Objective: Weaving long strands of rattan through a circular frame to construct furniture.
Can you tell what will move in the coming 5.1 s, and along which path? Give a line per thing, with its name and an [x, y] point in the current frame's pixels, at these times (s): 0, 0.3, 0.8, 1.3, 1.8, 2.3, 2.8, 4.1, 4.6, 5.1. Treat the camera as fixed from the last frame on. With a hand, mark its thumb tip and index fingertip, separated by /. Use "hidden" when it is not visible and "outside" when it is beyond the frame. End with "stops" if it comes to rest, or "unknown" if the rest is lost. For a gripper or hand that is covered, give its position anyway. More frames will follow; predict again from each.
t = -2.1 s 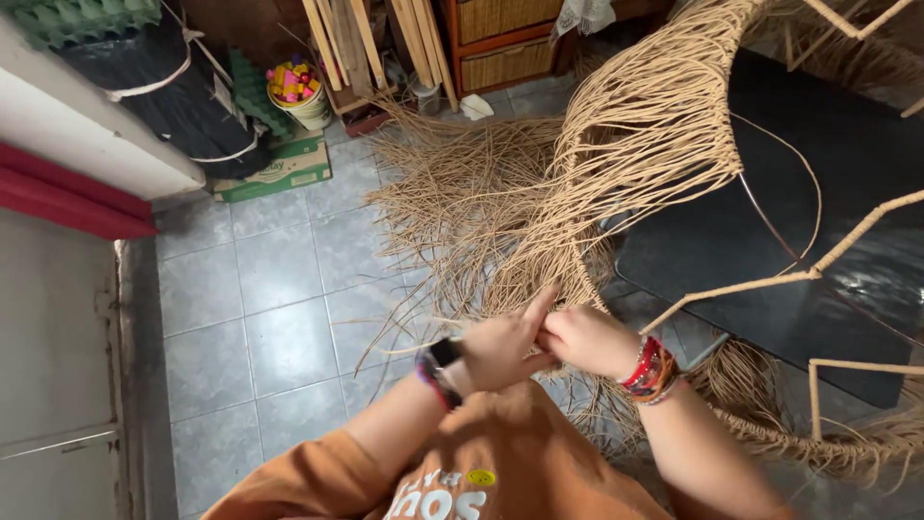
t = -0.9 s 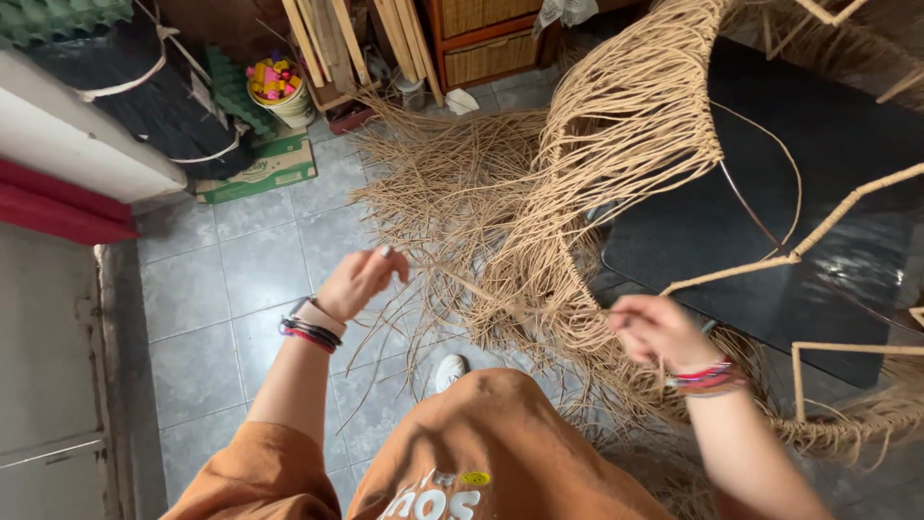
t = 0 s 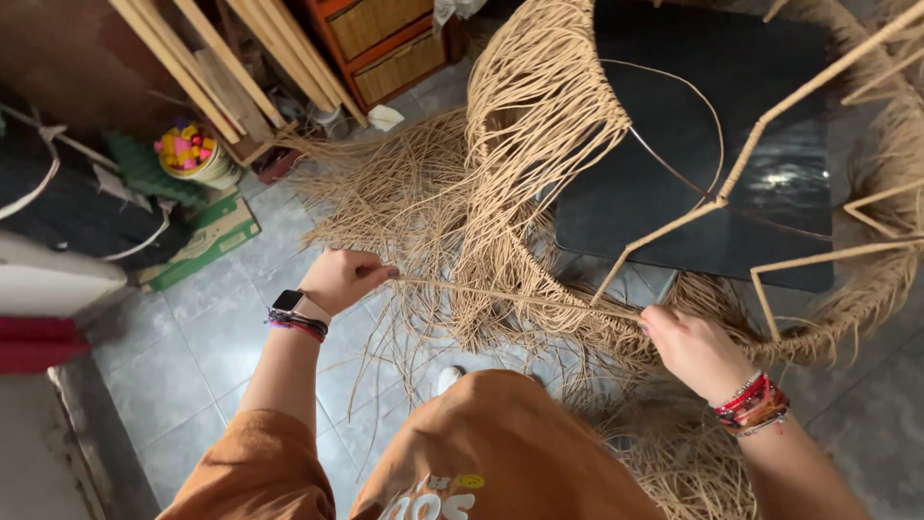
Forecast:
long tan rattan strand: [513, 298] [558, 308] [652, 199] [648, 152] [670, 198] [688, 200] [669, 191] [644, 201] [636, 191] [623, 204]
left hand: [393, 272]/[376, 279] [484, 288]/[469, 254] [571, 216]/[571, 202] [641, 202]/[655, 173] [649, 240]/[651, 236] [671, 199]/[668, 183] [648, 244]/[629, 255] [625, 278]/[627, 285] [613, 319]/[617, 328] [572, 318]/[568, 321]
right hand: [649, 332]/[642, 327] [651, 322]/[642, 315] [749, 208]/[731, 208] [685, 165]/[684, 165] [650, 242]/[639, 230] [690, 219]/[688, 207] [661, 228]/[655, 227] [643, 212]/[634, 204] [640, 208]/[626, 196] [644, 209]/[624, 204]

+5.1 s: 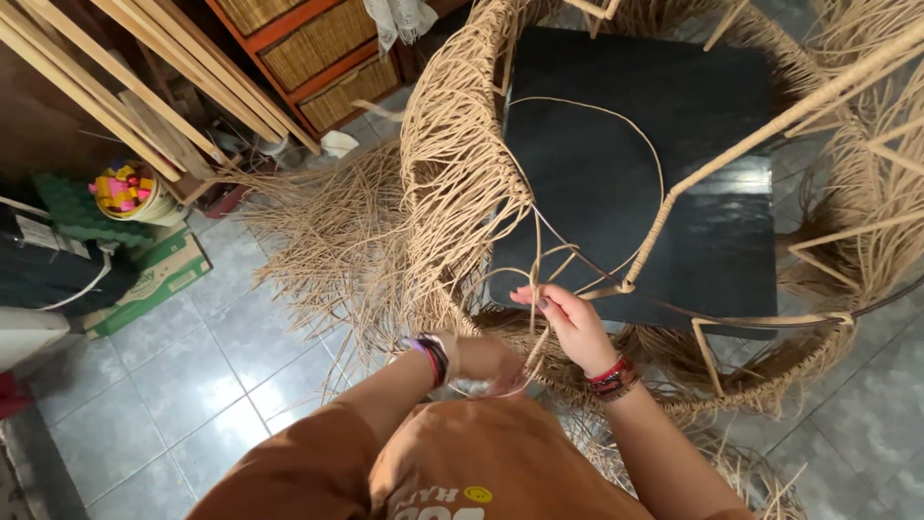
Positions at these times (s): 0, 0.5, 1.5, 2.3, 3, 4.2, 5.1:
long tan rattan strand: [537, 272] [532, 273] [534, 257] [558, 239] [542, 256] [493, 249] hidden
left hand: [498, 383]/[496, 386] [520, 339]/[521, 338] [522, 292]/[530, 266] [554, 164]/[561, 168] [528, 275]/[527, 298] [467, 326]/[476, 318] outside
right hand: [539, 297]/[519, 291] [533, 294]/[514, 287] [528, 295]/[517, 290] [553, 314]/[534, 315] [512, 327]/[506, 334] [566, 364]/[596, 332] outside

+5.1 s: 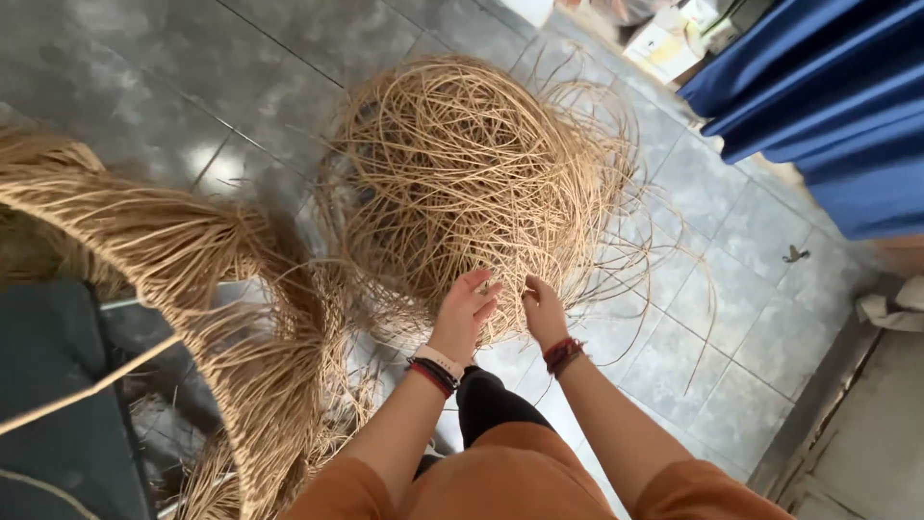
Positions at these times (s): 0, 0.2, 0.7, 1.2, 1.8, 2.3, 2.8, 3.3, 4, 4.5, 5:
long tan rattan strand: hidden hidden [521, 237] [527, 417] outside outside outside outside outside [606, 510] outside
left hand: [484, 298]/[487, 273] [478, 269]/[479, 251] [477, 284]/[497, 289] [514, 366]/[534, 387] [517, 491]/[548, 505] outside/[595, 512] outside outside outside outside outside
right hand: [524, 295]/[527, 274] [525, 252]/[527, 245] [524, 246]/[530, 241] [558, 441]/[545, 430] outside outside outside outside/[643, 516] outside outside outside

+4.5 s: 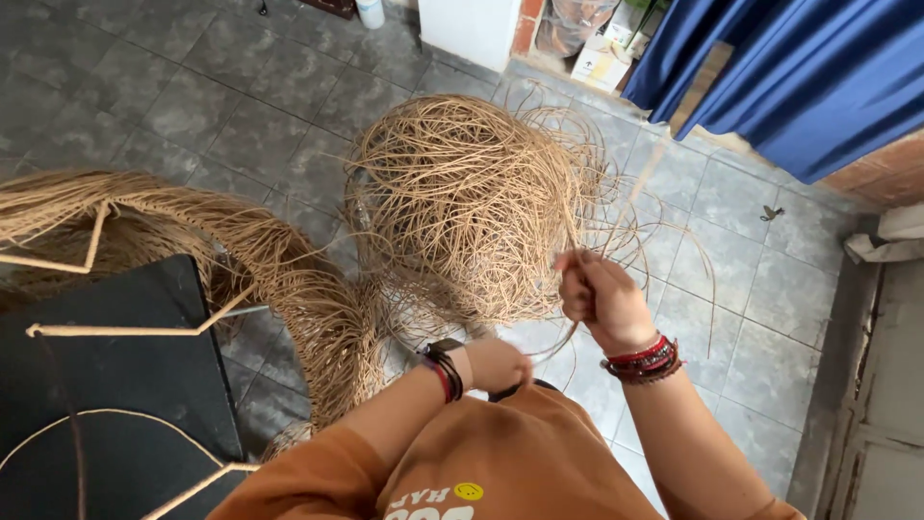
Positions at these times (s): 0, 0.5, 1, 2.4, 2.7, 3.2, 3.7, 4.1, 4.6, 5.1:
long tan rattan strand: [577, 260] [585, 271] [538, 287] [553, 320] [478, 266] [427, 378] outside outside outside outside
left hand: [529, 371]/[528, 371] [528, 350]/[533, 359] [497, 221]/[522, 217] [536, 332]/[545, 279] [392, 333]/[399, 327] [432, 408]/[405, 398] outside outside outside outside
right hand: [580, 264]/[550, 271] [571, 268]/[536, 266] [533, 321]/[519, 340] [571, 322]/[567, 330] [557, 242]/[564, 250] [437, 361]/[437, 358] outside/[371, 514] outside outside outside

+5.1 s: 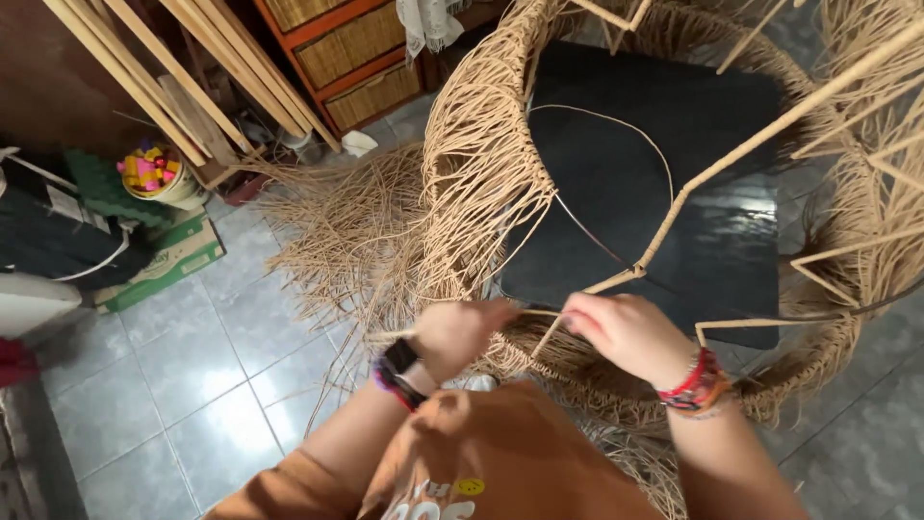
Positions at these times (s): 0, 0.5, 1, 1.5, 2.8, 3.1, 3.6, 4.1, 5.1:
long tan rattan strand: [537, 312] [528, 296] [560, 316] [577, 208] [587, 263] [576, 260] [568, 255] [564, 255] [555, 250]
left hand: [496, 327]/[504, 300] [445, 273]/[448, 271] [464, 303]/[460, 259] [558, 258]/[585, 218] [570, 309]/[573, 291] [550, 289]/[551, 305] [553, 326]/[544, 325] [549, 351]/[540, 366] [548, 314]/[557, 319]
right hand: [572, 318]/[566, 322] [627, 329]/[602, 318] [625, 304]/[610, 307] [605, 223]/[607, 229] [590, 285]/[580, 292] [578, 281]/[577, 279] [576, 268]/[569, 263] [570, 265]/[562, 257] [573, 257]/[549, 250]

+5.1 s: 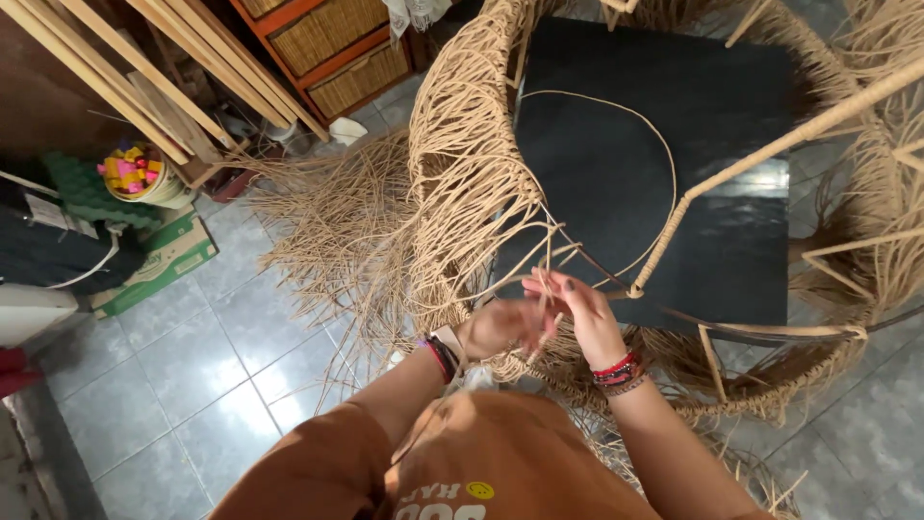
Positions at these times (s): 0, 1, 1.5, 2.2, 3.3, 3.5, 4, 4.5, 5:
long tan rattan strand: [546, 269] [549, 265] [547, 263] [544, 260] [565, 241] [568, 239] [564, 233] [547, 255] [529, 242]
left hand: [540, 334]/[550, 339] [510, 372]/[513, 380] [523, 330]/[525, 349] [499, 340]/[489, 337] [593, 164]/[592, 168] [588, 155]/[593, 153] [571, 147]/[576, 158] [520, 289]/[521, 311] [476, 275]/[492, 244]
right hand: [564, 281]/[538, 271] [578, 280]/[536, 271] [574, 281]/[536, 273] [557, 286]/[534, 272] [558, 319]/[544, 315] [552, 324]/[541, 322] [543, 325]/[532, 323] [547, 307]/[557, 315] [554, 238]/[567, 235]

